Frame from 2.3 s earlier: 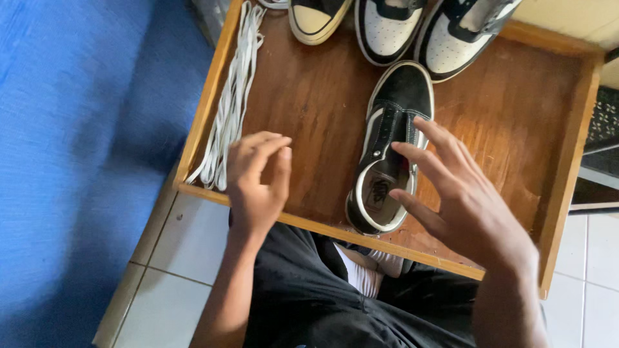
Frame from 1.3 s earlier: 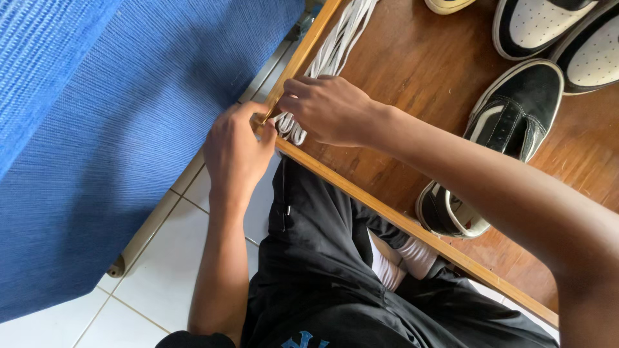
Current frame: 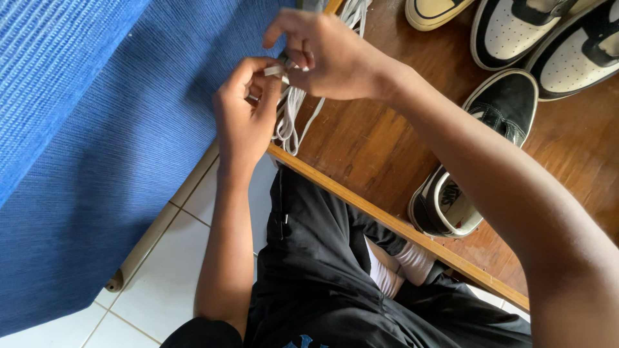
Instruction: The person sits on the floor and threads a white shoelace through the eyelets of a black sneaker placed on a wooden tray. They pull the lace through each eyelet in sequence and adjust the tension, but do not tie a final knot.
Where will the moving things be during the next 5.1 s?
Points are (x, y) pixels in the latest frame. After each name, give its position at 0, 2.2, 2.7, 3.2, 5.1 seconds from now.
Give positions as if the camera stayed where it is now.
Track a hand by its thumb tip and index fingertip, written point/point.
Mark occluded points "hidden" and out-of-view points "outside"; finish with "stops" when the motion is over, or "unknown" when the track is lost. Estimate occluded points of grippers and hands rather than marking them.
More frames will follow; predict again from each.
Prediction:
white shoelace: (287, 82) (290, 53) (366, 23) (532, 71) (531, 61)
left hand: (281, 71)/(283, 66) (278, 84)/(247, 43) (355, 55)/(340, 20) (423, 84)/(407, 78) outside
right hand: (294, 78)/(275, 48) (303, 8)/(288, 27) unknown

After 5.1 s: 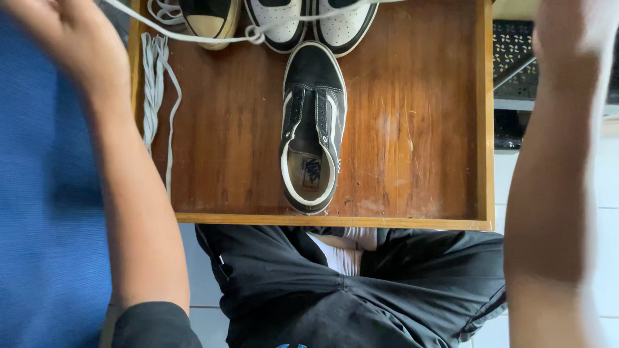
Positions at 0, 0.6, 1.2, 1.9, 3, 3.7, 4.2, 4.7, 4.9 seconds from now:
white shoelace: (253, 36) (312, 47) (298, 39) (295, 39) (302, 43) (305, 44) (313, 43) (336, 46) (332, 40)
left hand: outside (291, 51)/(298, 52) (302, 72)/(303, 62) (306, 77)/(300, 65) (315, 106)/(298, 87) (311, 93)/(308, 91) (314, 88)/(309, 88) (330, 65)/(326, 61) (327, 80)/(325, 73)
right hand: outside/(453, 5) (346, 71)/(344, 69) (340, 82)/(338, 82) (339, 81)/(337, 82) (339, 84)/(338, 84) (328, 95)/(328, 92) (338, 89)/(335, 85) (345, 87)/(343, 86) (343, 85)/(342, 86)

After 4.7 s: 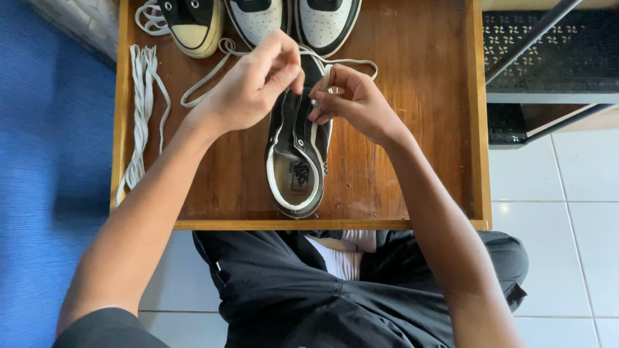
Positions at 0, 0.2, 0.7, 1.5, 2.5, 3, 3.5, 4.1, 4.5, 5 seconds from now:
white shoelace: (305, 52) (301, 47) (284, 51) (268, 53) (292, 58) (289, 50) (270, 53) (284, 63) (284, 67) (281, 72)
black sneaker with white side stripe: (299, 134) (299, 134) (297, 132) (293, 132) (286, 135) stops
left hand: (298, 72)/(294, 68) (298, 88)/(295, 81) (297, 104)/(293, 97) (298, 102)/(294, 98) (277, 58)/(294, 29) (282, 81)/(289, 59) (281, 89)/(266, 96) (271, 56)/(275, 67) (265, 50)/(277, 68) (272, 53)/(279, 63)
right hand: (319, 93)/(318, 92) (318, 92)/(318, 92) (316, 88)/(315, 87) (300, 92)/(312, 86) (293, 98)/(294, 95) (295, 101)/(297, 101) (297, 67)/(305, 67) (297, 61)/(290, 47) (292, 62)/(291, 62) (285, 64)/(284, 64)

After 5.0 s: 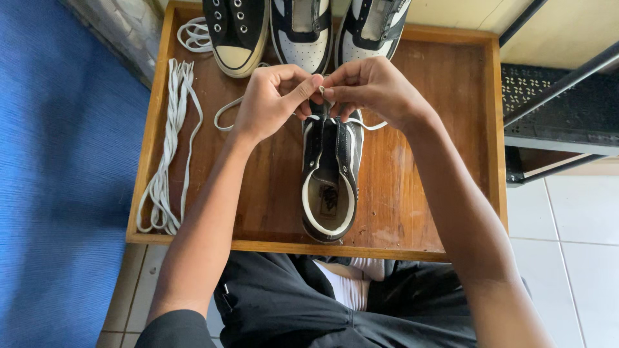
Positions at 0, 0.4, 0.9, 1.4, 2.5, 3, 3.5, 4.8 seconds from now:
white shoelace: (322, 99) (325, 98) (324, 104) (331, 104) (375, 112) (353, 154) (362, 138) (349, 120)
left hand: (318, 80)/(320, 89) (319, 93)/(326, 78) (321, 87)/(324, 82) (330, 134)/(333, 69) (338, 138)/(340, 118) (345, 134)/(346, 128) (334, 135)/(338, 127) (329, 150)/(338, 102)
right hand: (328, 92)/(324, 91) (332, 88)/(327, 92) (329, 92)/(324, 97) (336, 94)/(333, 94) (506, 49)/(480, 59) (444, 230)/(427, 219) (411, 114)/(403, 111) (345, 88)/(345, 90)

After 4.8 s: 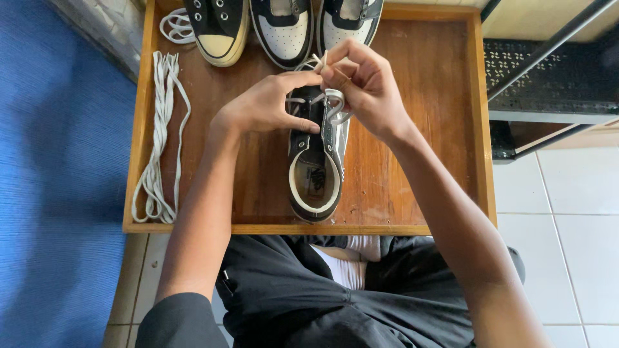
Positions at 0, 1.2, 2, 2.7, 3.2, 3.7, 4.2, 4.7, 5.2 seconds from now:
white shoelace: (332, 100) (375, 105) (375, 102) (370, 109) (363, 113) (361, 113) (360, 101) (345, 111) (332, 106)
left hand: (316, 133)/(323, 84) (331, 121)/(335, 105) (314, 83)/(314, 85) (311, 81)/(300, 87) (334, 75)/(336, 65) (321, 62)/(324, 53) (328, 60)/(324, 54) (330, 54)/(326, 50) (323, 70)/(316, 80)
right hand: (326, 68)/(326, 70) (418, 78)/(414, 74) (421, 72)/(420, 70) (412, 87)/(408, 84) (402, 99)/(397, 94) (404, 101)/(399, 96) (407, 90)/(408, 85) (377, 80)/(376, 84) (340, 107)/(341, 111)

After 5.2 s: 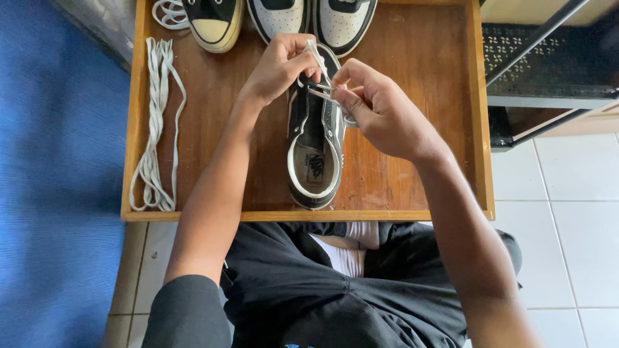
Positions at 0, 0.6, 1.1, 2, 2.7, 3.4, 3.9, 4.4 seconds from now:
white shoelace: (327, 93) (331, 104) (338, 111) (339, 114) (340, 112) (341, 116) (345, 117) (347, 119)
left hand: (318, 57)/(311, 67) (325, 64)/(317, 73) (302, 76)/(307, 65) (315, 74)/(321, 67) (316, 71)/(309, 77) (312, 63)/(307, 74) (301, 88)/(302, 82) (307, 77)/(300, 76)
right hand: (336, 93)/(336, 97) (349, 121)/(351, 118) (368, 134)/(366, 133) (369, 139)/(366, 139) (372, 140)/(368, 138) (377, 150)/(371, 147) (385, 145)/(379, 143) (387, 144)/(382, 141)

